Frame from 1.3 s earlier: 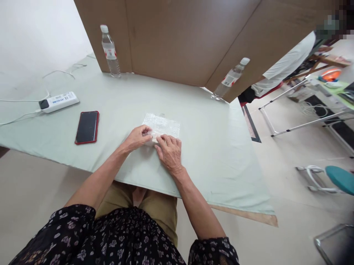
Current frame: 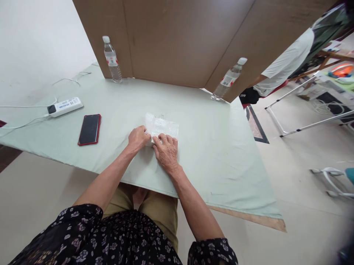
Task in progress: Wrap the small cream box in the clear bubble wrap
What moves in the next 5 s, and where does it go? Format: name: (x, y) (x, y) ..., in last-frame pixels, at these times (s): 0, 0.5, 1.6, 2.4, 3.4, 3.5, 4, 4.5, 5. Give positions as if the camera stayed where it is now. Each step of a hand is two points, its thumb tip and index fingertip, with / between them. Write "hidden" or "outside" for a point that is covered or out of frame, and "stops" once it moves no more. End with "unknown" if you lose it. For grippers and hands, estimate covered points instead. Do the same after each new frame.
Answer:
small cream box: (155, 140) (156, 141) hidden (163, 142) hidden hidden (156, 143) stops
left hand: (146, 136)/(145, 135) (147, 133)/(145, 133) (155, 138)/(159, 138) (158, 142)/(159, 140) (159, 142)/(161, 142) (159, 142)/(161, 141) (156, 140)/(153, 140) (157, 142)/(155, 140) (157, 141)/(162, 133)
right hand: (155, 145)/(153, 138) (155, 144)/(152, 138) (160, 147)/(156, 143) (168, 141)/(178, 134) (160, 138)/(162, 129) (161, 138)/(161, 130) (159, 144)/(156, 130) (168, 137)/(169, 128) (163, 134)/(158, 128)

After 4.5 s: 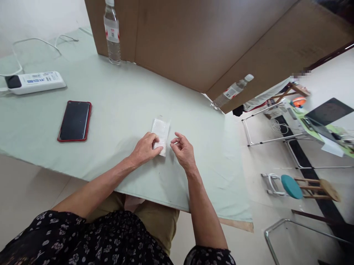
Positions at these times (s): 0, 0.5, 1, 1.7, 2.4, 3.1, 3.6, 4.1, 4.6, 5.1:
clear bubble wrap sheet: (160, 136) (160, 135) (159, 135) (161, 143) (161, 142) (161, 146) (162, 147) (159, 146) (157, 143) (156, 142)
left hand: (159, 147)/(157, 144) (159, 146)/(165, 138) (159, 146)/(163, 142) (158, 146)/(157, 135) (156, 149)/(160, 136) (161, 150)/(162, 143) (162, 150)/(163, 144) (159, 141)/(159, 138) (155, 136)/(157, 138) (156, 141)/(157, 132)
right hand: (171, 143)/(173, 133) (165, 139)/(161, 130) (161, 128)/(162, 125) (164, 143)/(163, 144) (165, 139)/(163, 137) (167, 142)/(163, 139) (166, 138)/(164, 139) (164, 140)/(159, 140) (156, 151)/(156, 142) (157, 148)/(155, 141)

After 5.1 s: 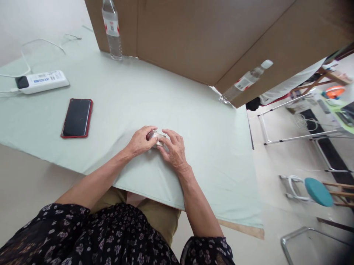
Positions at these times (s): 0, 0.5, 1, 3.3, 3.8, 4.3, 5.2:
small cream box: (157, 140) (157, 138) (158, 138) (158, 141) (157, 140) (155, 137) (152, 148)
right hand: (158, 145)/(156, 138) (157, 144)/(156, 136) (157, 144)/(155, 136) (175, 136)/(175, 133) (164, 140)/(163, 136) (160, 139)/(158, 137) (175, 107)/(174, 110)

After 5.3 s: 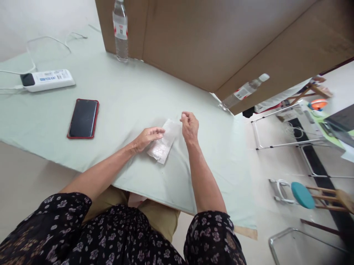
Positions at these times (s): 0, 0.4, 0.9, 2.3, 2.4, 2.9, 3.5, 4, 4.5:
small cream box: (159, 151) (160, 150) (162, 146) (168, 143) (167, 144) (204, 142) stops
clear bubble wrap sheet: (164, 141) (163, 142) (170, 136) (164, 145) (163, 145) (166, 142) (166, 141) (165, 139) (164, 138)
left hand: (165, 136)/(166, 132) (162, 131)/(166, 131) (162, 141)/(158, 136) (158, 145)/(163, 133) (160, 151)/(164, 131) (162, 157)/(163, 133) (160, 157)/(162, 131) (151, 156)/(153, 138) (148, 149)/(150, 134)
right hand: (184, 114)/(182, 116) (172, 134)/(171, 136) (183, 134)/(179, 136) (173, 148)/(172, 143) (168, 148)/(171, 136) (202, 141)/(211, 135) (167, 154)/(172, 134) (168, 159)/(175, 146) (180, 154)/(177, 150)

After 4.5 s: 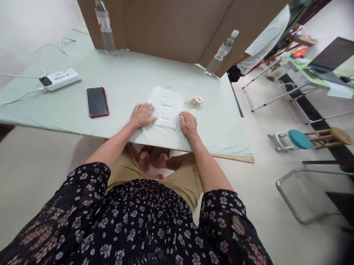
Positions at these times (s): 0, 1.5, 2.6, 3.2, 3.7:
left hand: (155, 118)/(153, 107) (155, 118)/(154, 110) (152, 119)/(152, 107) (163, 117)/(165, 109) (167, 120)/(168, 107)
right hand: (181, 117)/(178, 116) (179, 118)/(177, 117) (181, 120)/(177, 116) (185, 119)/(183, 114) (195, 107)/(201, 103)

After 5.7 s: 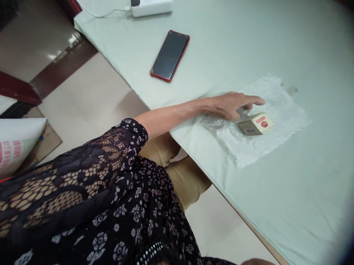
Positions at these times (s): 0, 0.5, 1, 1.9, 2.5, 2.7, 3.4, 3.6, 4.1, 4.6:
small cream box: (257, 124) (257, 124) (257, 124) (257, 125) (263, 125) (261, 126) (256, 132) (255, 131) (250, 128) (245, 126)
clear bubble wrap sheet: (257, 121) (257, 121) (257, 121) (265, 119) (283, 112) (282, 113) (278, 117) (276, 118) (279, 116) (268, 114)
left hand: (229, 118)/(265, 108) (227, 118)/(265, 108) (237, 115)/(269, 107) (253, 126)/(272, 115) (263, 122)/(260, 122) (267, 123)/(259, 123) (265, 125)/(256, 126) (264, 126)/(255, 125) (249, 121)/(257, 116) (239, 110)/(235, 98)

